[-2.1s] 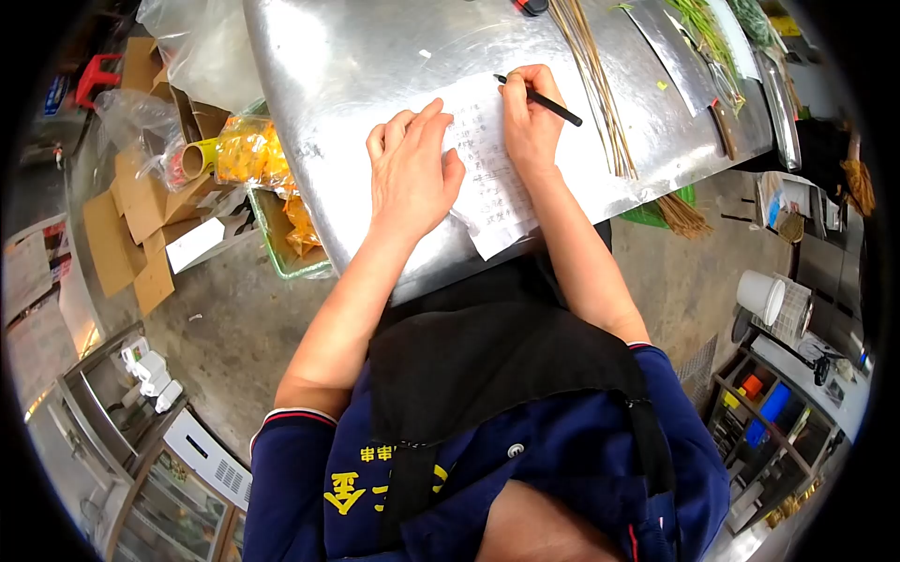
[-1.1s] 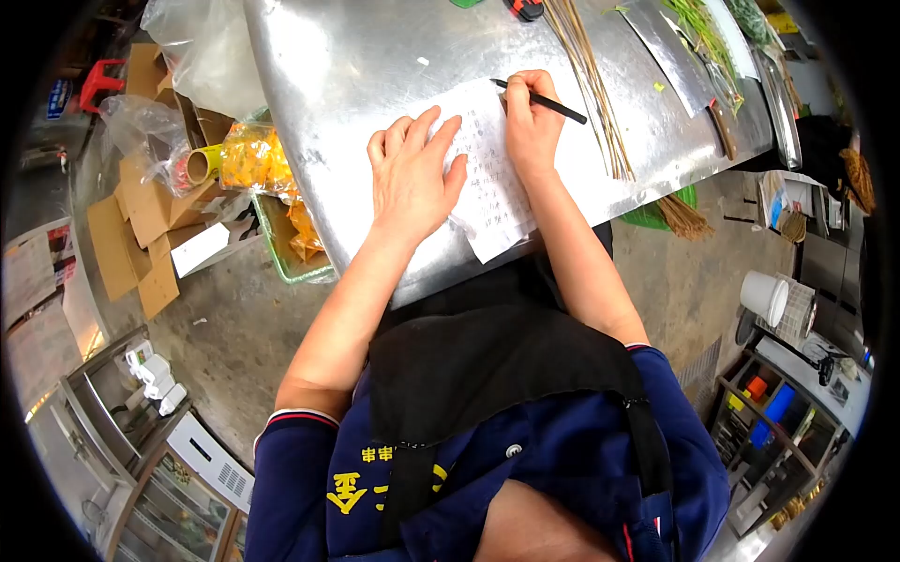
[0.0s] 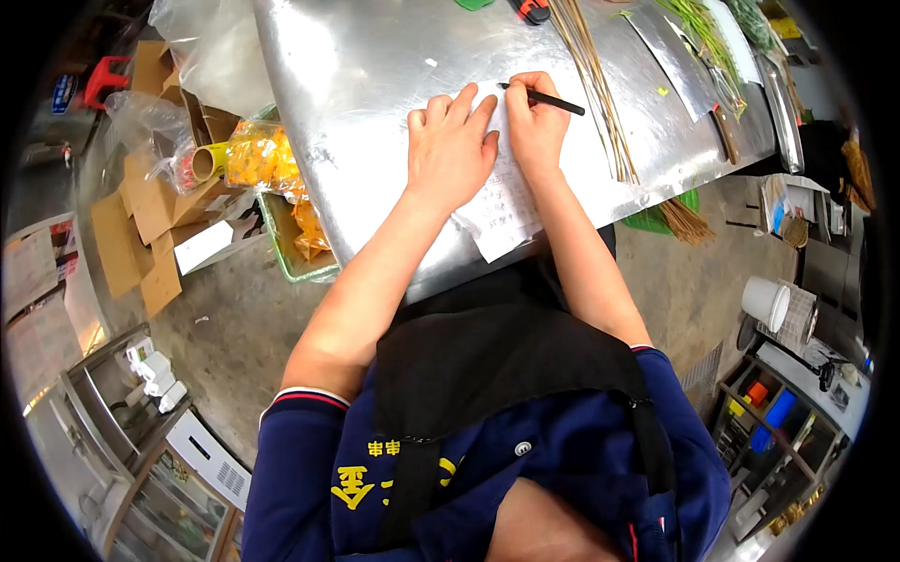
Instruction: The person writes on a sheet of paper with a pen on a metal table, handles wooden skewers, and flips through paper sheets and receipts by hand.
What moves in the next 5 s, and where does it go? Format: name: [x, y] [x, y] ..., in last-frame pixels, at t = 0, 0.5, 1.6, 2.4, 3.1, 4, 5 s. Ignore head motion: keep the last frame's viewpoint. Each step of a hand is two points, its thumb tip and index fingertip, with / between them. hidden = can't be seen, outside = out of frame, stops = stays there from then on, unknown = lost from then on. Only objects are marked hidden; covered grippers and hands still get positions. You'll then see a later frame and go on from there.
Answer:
black pen: [544, 98] [545, 98] [531, 113] stops
right hand: [511, 84]/[511, 85] [514, 85]/[513, 86] [496, 100]/[497, 101] stops

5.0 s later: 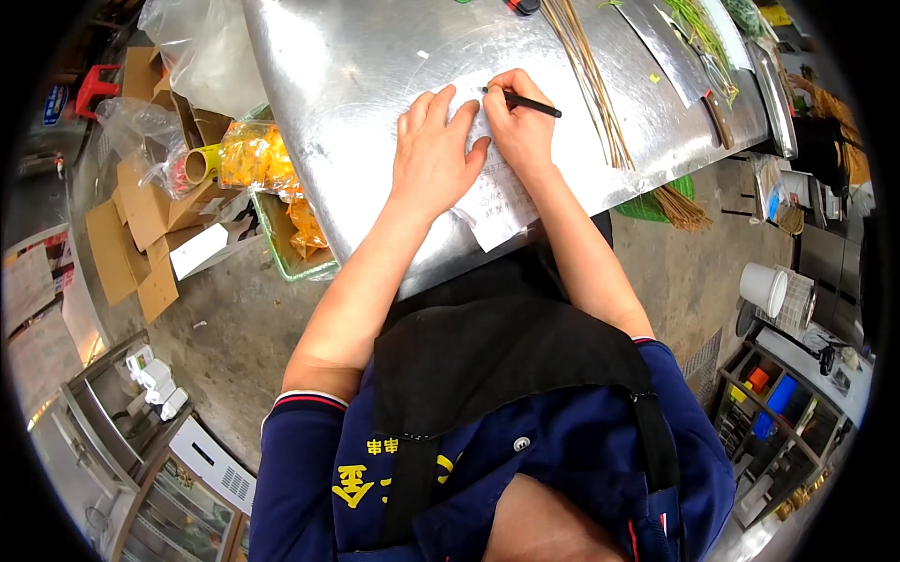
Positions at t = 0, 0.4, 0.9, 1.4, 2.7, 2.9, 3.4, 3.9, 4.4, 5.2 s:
black pen: [522, 101] [529, 100] [531, 99] [533, 97] [596, 185] [596, 180] [545, 100] [534, 98] stops
left hand: [480, 143]/[474, 105] [479, 143]/[475, 105] [481, 143]/[475, 106] [480, 142]/[474, 106] [485, 217]/[480, 189] [492, 221]/[486, 197] [490, 134]/[488, 104] stops
right hand: [492, 90]/[493, 88] [497, 88]/[500, 86] [501, 86]/[503, 84] [504, 85]/[507, 84] [579, 170]/[575, 149] [576, 170]/[573, 150] [522, 91]/[520, 90] [510, 86]/[509, 86] stops

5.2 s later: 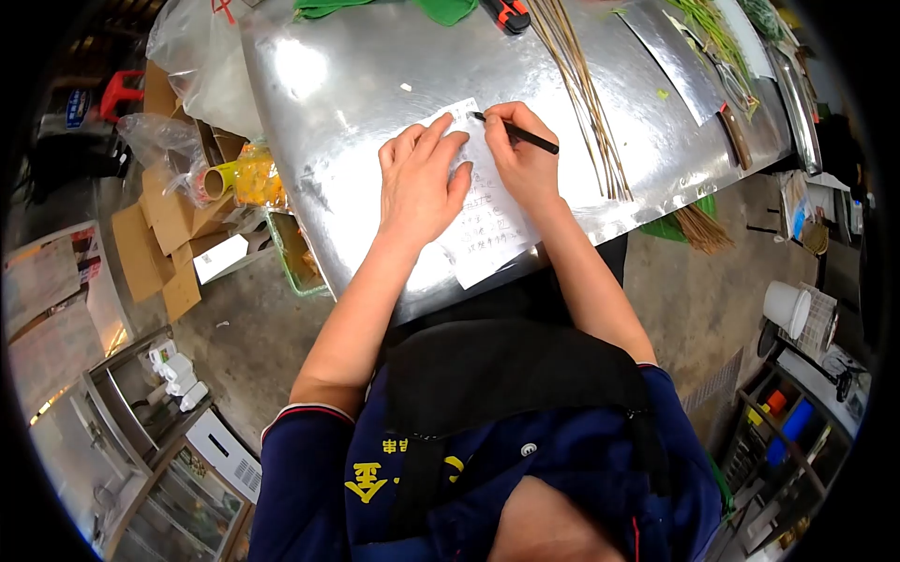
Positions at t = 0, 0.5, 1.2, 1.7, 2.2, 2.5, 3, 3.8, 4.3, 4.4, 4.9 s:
black pen: [517, 132] [520, 133] [518, 134] [566, 125] [597, 248] [570, 233] [544, 237] [547, 235] stops
right hand: [488, 120]/[490, 120] [488, 120]/[491, 119] [486, 121]/[487, 122] [549, 107]/[532, 101] [581, 230]/[580, 216] [540, 233]/[551, 221] [525, 242]/[526, 227] [528, 235]/[527, 222] [534, 227]/[537, 217] stops

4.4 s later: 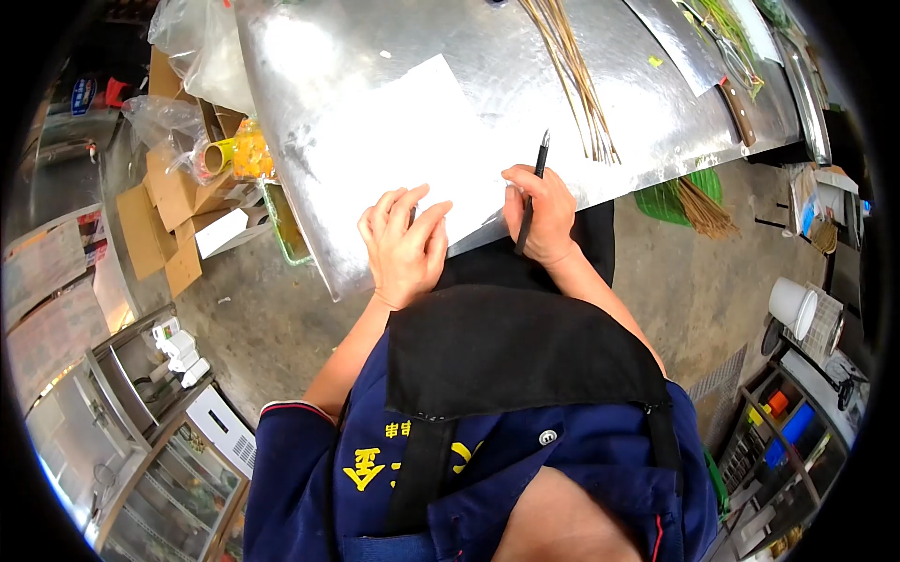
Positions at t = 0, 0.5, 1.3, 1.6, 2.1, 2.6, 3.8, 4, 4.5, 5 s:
black pen: [532, 192] [529, 191] [531, 192] [534, 192] [537, 192] [533, 191] [532, 196] [534, 197] [528, 168] [616, 142]
handwritten paper sheet: [423, 142] [423, 142] [423, 142] [423, 142] [423, 142] [423, 142] [407, 123] [409, 128] [358, 137] [324, 139]
stack of white receipts: hidden hidden hidden hidden hidden hidden [463, 138] [463, 138] [483, 118] [506, 97]
left hand: [438, 226]/[446, 208] [438, 224]/[433, 212] [462, 237]/[435, 206] [455, 234]/[438, 207] [445, 230]/[433, 206] [443, 228]/[430, 207] [388, 141]/[352, 131] [377, 134]/[362, 139] [316, 158]/[329, 154] [307, 171]/[306, 154]
right hand: [510, 188]/[510, 173] [512, 192]/[509, 173] [511, 194]/[512, 173] [509, 193]/[514, 175] [510, 191]/[515, 171] [510, 191]/[514, 171] [519, 193]/[522, 178] [521, 193]/[522, 179] [477, 176]/[499, 140] [557, 128]/[585, 102]

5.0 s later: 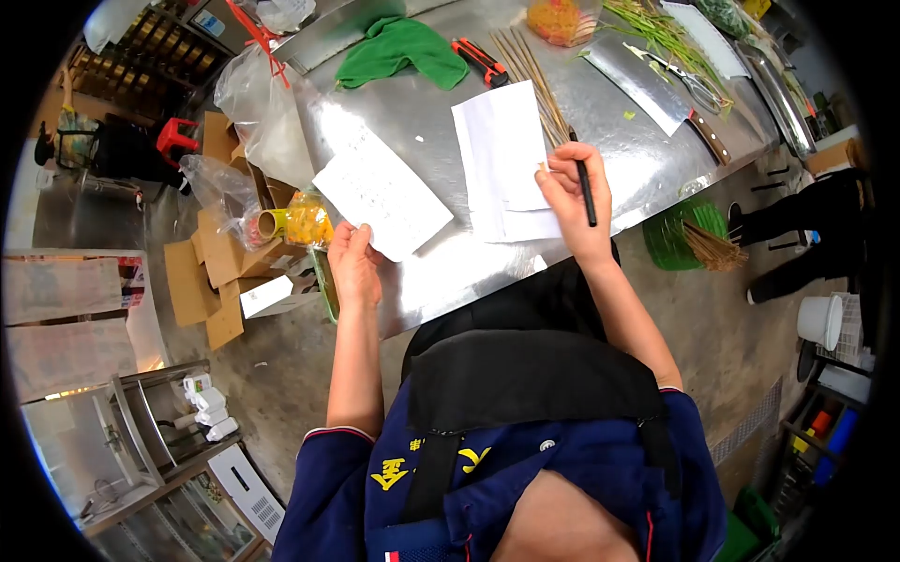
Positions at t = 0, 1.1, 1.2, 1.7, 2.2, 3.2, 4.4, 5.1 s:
black pen: [582, 177] [577, 184] [576, 192] [563, 205] [572, 177] [517, 195] [525, 202] [353, 144]
handwritten paper sheet: [381, 194] [495, 236] [493, 240] [494, 249] outside hidden hidden hidden
stack of white receipts: [506, 162] [560, 219] [566, 262] [566, 271] [486, 175] hidden hidden hidden
bunch of wooden skewers: [529, 73] [529, 73] [529, 73] [529, 73] [529, 73] [529, 73] [529, 73] [559, 89]
left hand: [364, 222]/[363, 211] [454, 234]/[454, 211] [455, 235]/[458, 223] [459, 243]/[466, 222] [434, 209]/[446, 197] unknown
right hand: [540, 175]/[556, 153] [525, 205]/[543, 168] [523, 212]/[542, 176] [524, 219]/[527, 193] [528, 176]/[539, 136] [492, 208]/[503, 186] [528, 221]/[525, 179] [570, 162]/[580, 142]

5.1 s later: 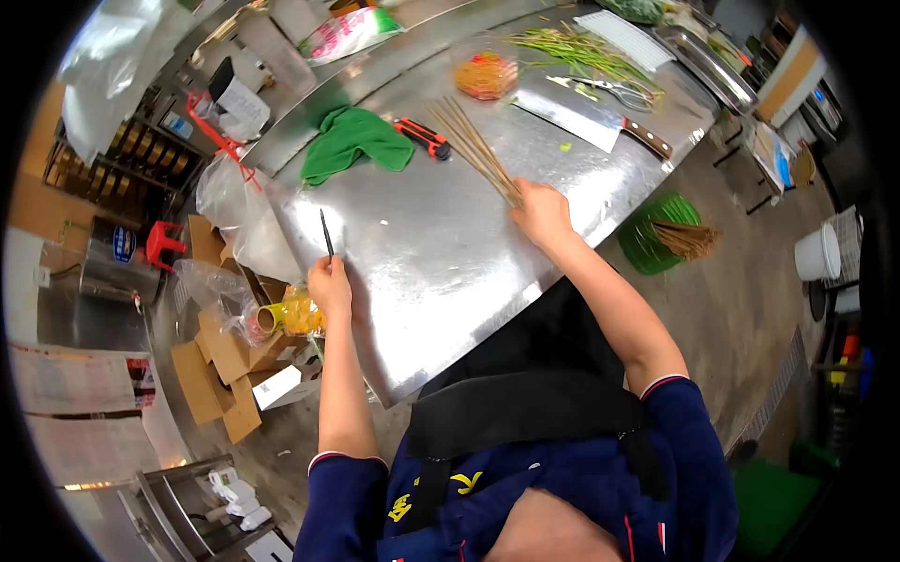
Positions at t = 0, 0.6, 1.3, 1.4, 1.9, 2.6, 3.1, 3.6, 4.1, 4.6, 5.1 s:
black pen: [328, 237] [348, 212] [360, 183] [360, 183] [360, 183] [360, 183] [360, 183] [360, 183] [360, 183] [319, 199] [314, 211]
bunch of wooden skewers: [481, 155] [511, 156] [464, 219] [460, 236] [474, 249] [704, 287] hidden hidden hidden hidden hidden
left hand: [337, 256]/[333, 262] [341, 226]/[337, 225] [485, 220]/[507, 224] [479, 228]/[498, 240] [491, 236]/[510, 250] [614, 269]/[611, 261] [613, 264]/[607, 264] [612, 260]/[603, 258] [348, 181]/[344, 176] [314, 222]/[311, 222] [310, 225]/[306, 238]
right hand: [518, 210]/[522, 189] [566, 236]/[562, 228] [552, 311]/[534, 312] [552, 321]/[535, 321] [601, 295]/[575, 294] [694, 343]/[688, 339] [715, 247]/[728, 247] [641, 294]/[638, 288] [618, 286]/[616, 276] [490, 157]/[482, 146] outside

